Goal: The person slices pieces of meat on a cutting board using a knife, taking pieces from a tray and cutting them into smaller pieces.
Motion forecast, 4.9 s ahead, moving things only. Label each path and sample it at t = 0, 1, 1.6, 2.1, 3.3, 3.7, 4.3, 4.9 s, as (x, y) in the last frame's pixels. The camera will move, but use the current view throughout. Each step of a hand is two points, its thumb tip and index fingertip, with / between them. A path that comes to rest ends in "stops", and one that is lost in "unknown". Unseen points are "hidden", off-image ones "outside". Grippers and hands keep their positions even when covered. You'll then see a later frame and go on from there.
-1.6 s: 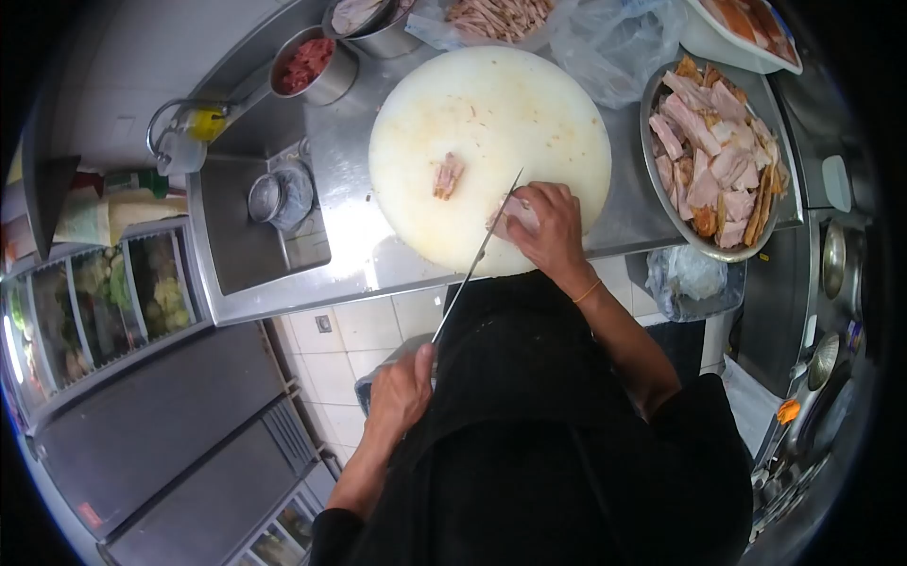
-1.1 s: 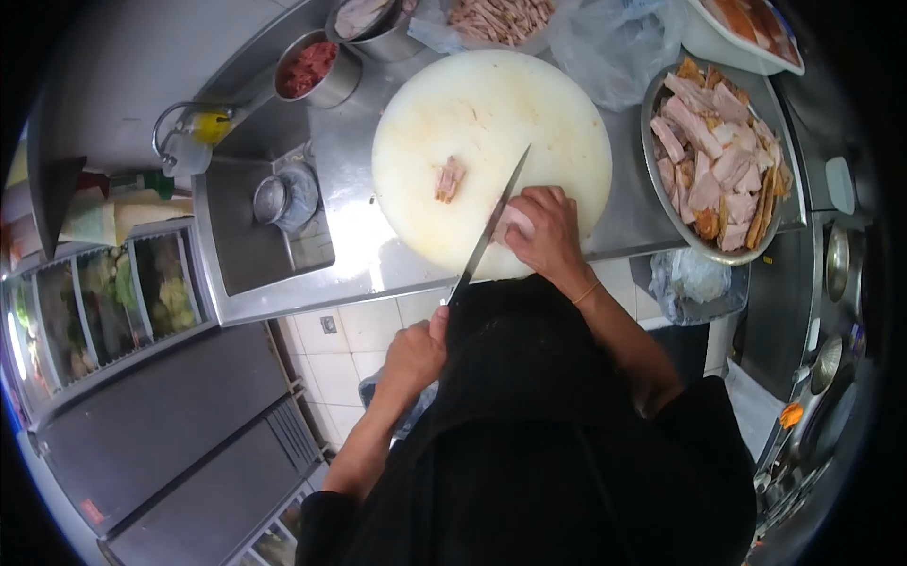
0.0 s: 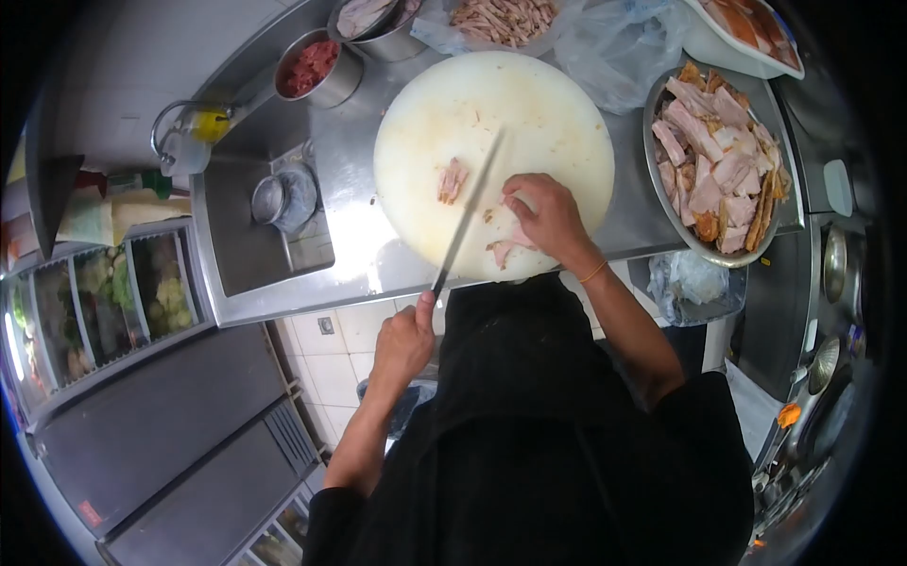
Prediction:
long knife with yellow handle: (456, 245) (448, 258) (439, 254) (443, 257) (443, 258) (450, 252) (408, 255) (482, 265)
small piece of cooked pork: (522, 221) (557, 193) (537, 215) (537, 215) (537, 218) (538, 206) (537, 222) (529, 212)
left hand: (425, 292)/(423, 323) (417, 319)/(427, 356) (409, 317)/(420, 355) (411, 319)/(420, 355) (418, 326)/(432, 359) (421, 319)/(431, 352) (391, 320)/(411, 361) (449, 325)/(439, 354)
right hand: (511, 204)/(510, 194) (560, 205)/(558, 178) (519, 269)/(508, 240) (510, 260)/(499, 252) (536, 234)/(547, 200) (549, 227)/(552, 221) (488, 170)/(473, 156) (532, 210)/(534, 189)

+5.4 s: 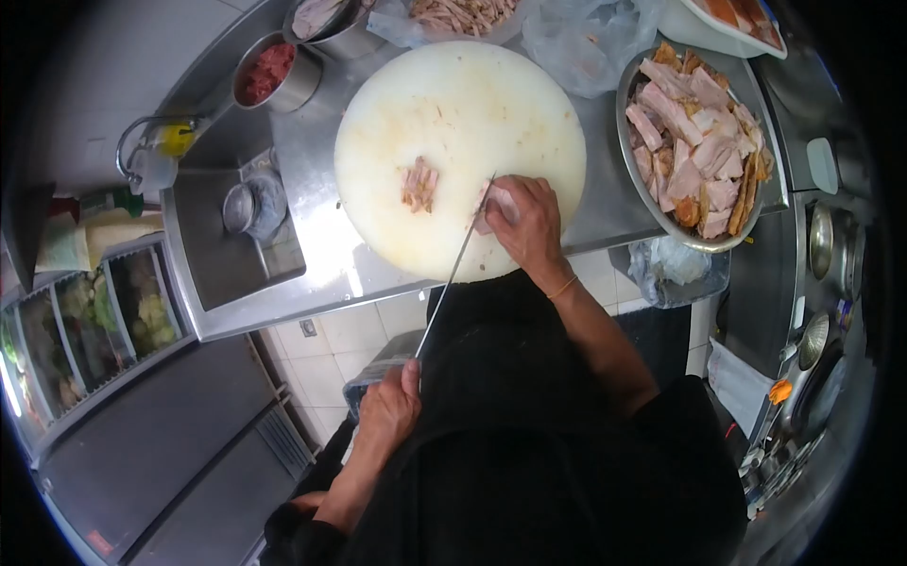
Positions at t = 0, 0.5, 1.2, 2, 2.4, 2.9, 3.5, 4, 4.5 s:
long knife with yellow handle: (442, 297) (441, 257) (437, 270) (450, 276) (440, 313) (433, 255) (434, 290) (445, 262) (456, 293)
small piece of cooked pork: (497, 209) (499, 216) (489, 231) (495, 223) (499, 225) (504, 221) (491, 222) (496, 228) (501, 226)
left hand: (409, 360)/(405, 384) (406, 323)/(414, 358) (412, 329)/(408, 357) (413, 341)/(409, 362) (408, 375)/(397, 397) (399, 320)/(403, 351) (400, 347)/(397, 372) (407, 328)/(405, 354) (416, 354)/(409, 379)
right hand: (496, 203)/(499, 184) (497, 210)/(498, 188) (478, 186)/(476, 180) (504, 224)/(506, 206) (505, 223)/(504, 203) (503, 220)/(506, 200) (480, 205)/(482, 197) (512, 221)/(514, 204) (506, 226)/(508, 212)

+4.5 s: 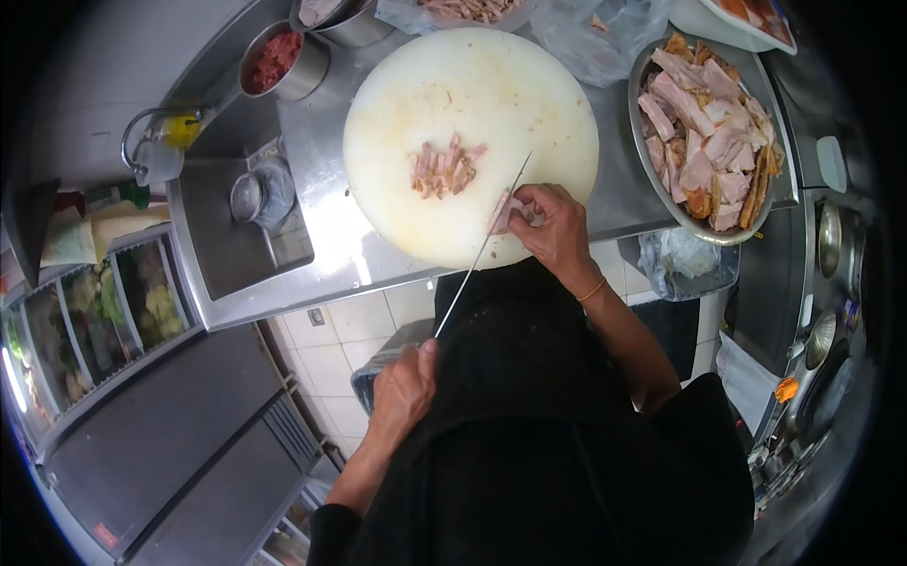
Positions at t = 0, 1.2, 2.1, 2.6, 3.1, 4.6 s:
long knife with yellow handle: (466, 280) (451, 273) (452, 258) (467, 297) (454, 259) (456, 255)
left hand: (426, 342)/(418, 367) (415, 341)/(413, 367) (421, 323)/(421, 348) (432, 360)/(422, 380) (417, 323)/(419, 350) (426, 321)/(425, 345)
right hand: (518, 212)/(520, 198) (497, 193)/(499, 185) (517, 222)/(520, 210) (513, 224)/(518, 211) (515, 218)/(512, 204) (516, 225)/(518, 215)

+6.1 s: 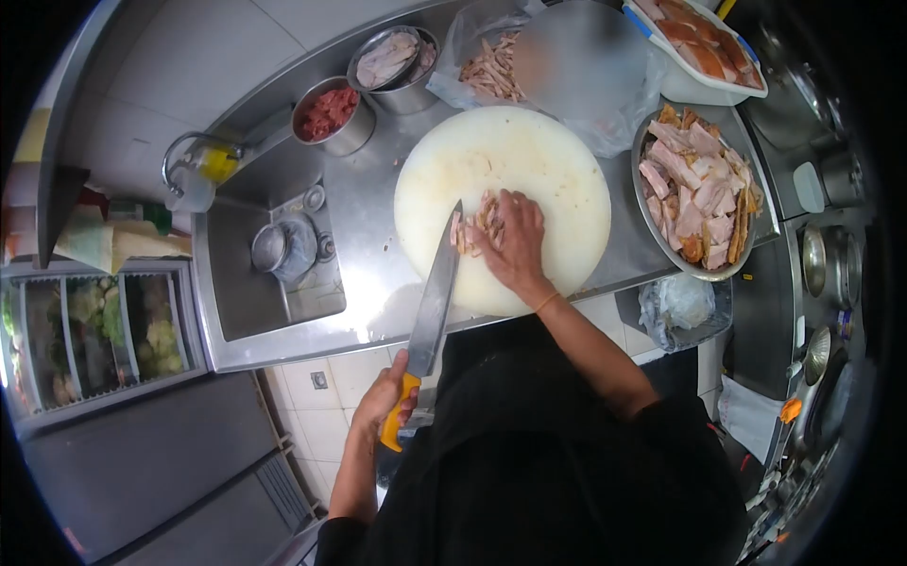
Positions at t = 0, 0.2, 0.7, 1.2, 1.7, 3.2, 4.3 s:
long knife with yellow handle: (431, 318) (440, 321) (456, 295) (481, 163) (416, 228) (450, 256) (468, 262)
bunch of cut pork strips: (478, 226) (470, 219) (473, 195) (508, 42) hidden hidden hidden
left hand: (403, 347)/(411, 393) (414, 339)/(419, 386) (425, 313)/(434, 360) (454, 184)/(478, 237) (397, 262)/(438, 305) (422, 285)/(446, 329) (445, 300)/(473, 343)
right hand: (479, 228)/(497, 196) (454, 231)/(468, 202) (463, 205)/(456, 190) (503, 37)/(500, 27) (501, 237)/(486, 231) (702, 192)/(716, 203) (701, 210)/(710, 204)

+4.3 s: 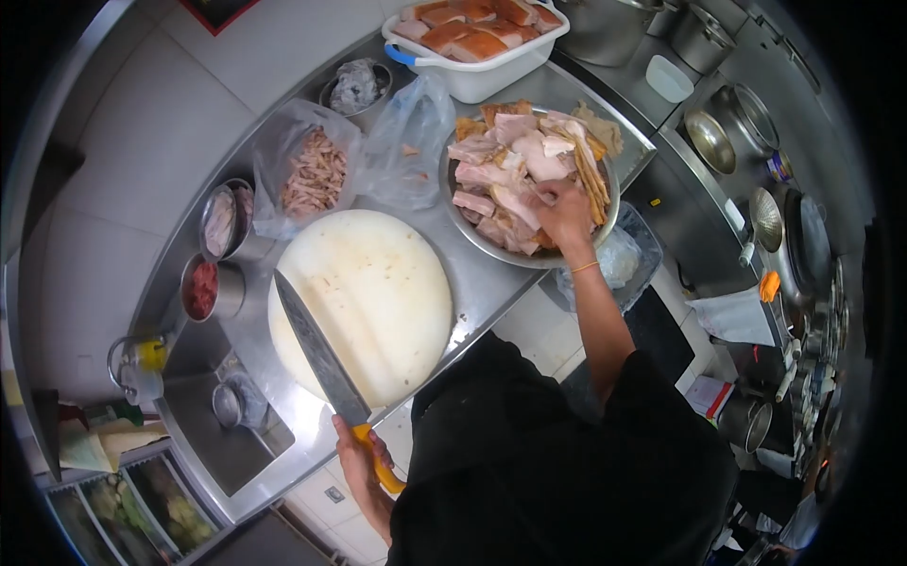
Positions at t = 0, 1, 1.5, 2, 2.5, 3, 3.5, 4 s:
long knife with yellow handle: (335, 379) (323, 389) (321, 422) (324, 424) (337, 407) (344, 431) (325, 442) (321, 431)
pork slab with browned skin: (519, 207) (430, 208) (365, 344) (351, 356) (339, 366) (348, 358) (340, 367) (352, 384)
left hand: (330, 417)/(371, 438) (319, 423)/(362, 445) (320, 454)/(362, 472) (325, 456)/(365, 477) (333, 437)/(369, 458) (333, 449)/(365, 476) (321, 465)/(356, 482) (319, 456)/(358, 470)
right hand: (533, 201)/(543, 187) (454, 211)/(448, 199) (394, 339)/(371, 325) (371, 362)/(372, 352) (363, 372)/(339, 362) (356, 352)/(340, 335) (372, 404)/(342, 371) (372, 407)/(348, 385)

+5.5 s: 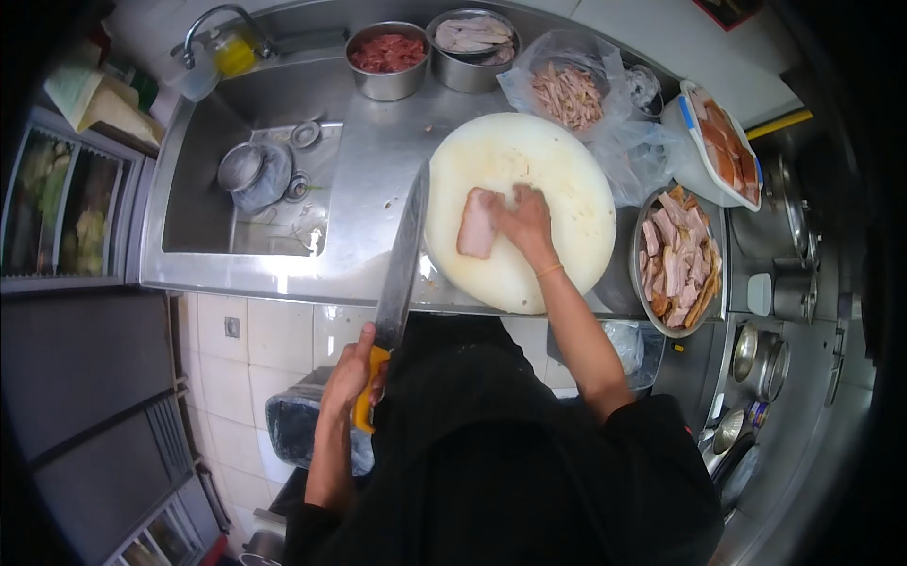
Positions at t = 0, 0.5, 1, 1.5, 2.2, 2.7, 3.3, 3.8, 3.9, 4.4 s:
long knife with yellow handle: (395, 297) (401, 301) (400, 302) (401, 300) (410, 281) (408, 276) (412, 294) (416, 310) (421, 310) (450, 272)
left hand: (369, 319)/(381, 368) (373, 321)/(376, 373) (370, 319)/(372, 371) (369, 316)/(371, 367) (381, 293)/(380, 345) (384, 281)/(376, 334) (382, 302)/(373, 362) (388, 317)/(381, 375) (395, 316)/(390, 374) (430, 281)/(431, 337)
right hand: (496, 208)/(507, 185) (467, 213)/(470, 184) (470, 210)/(481, 199) (470, 209)/(480, 192) (469, 209)/(478, 188) (474, 212)/(476, 195) (484, 224)/(487, 209) (485, 228)/(487, 215) (486, 230)/(487, 216) (487, 238)/(487, 216)

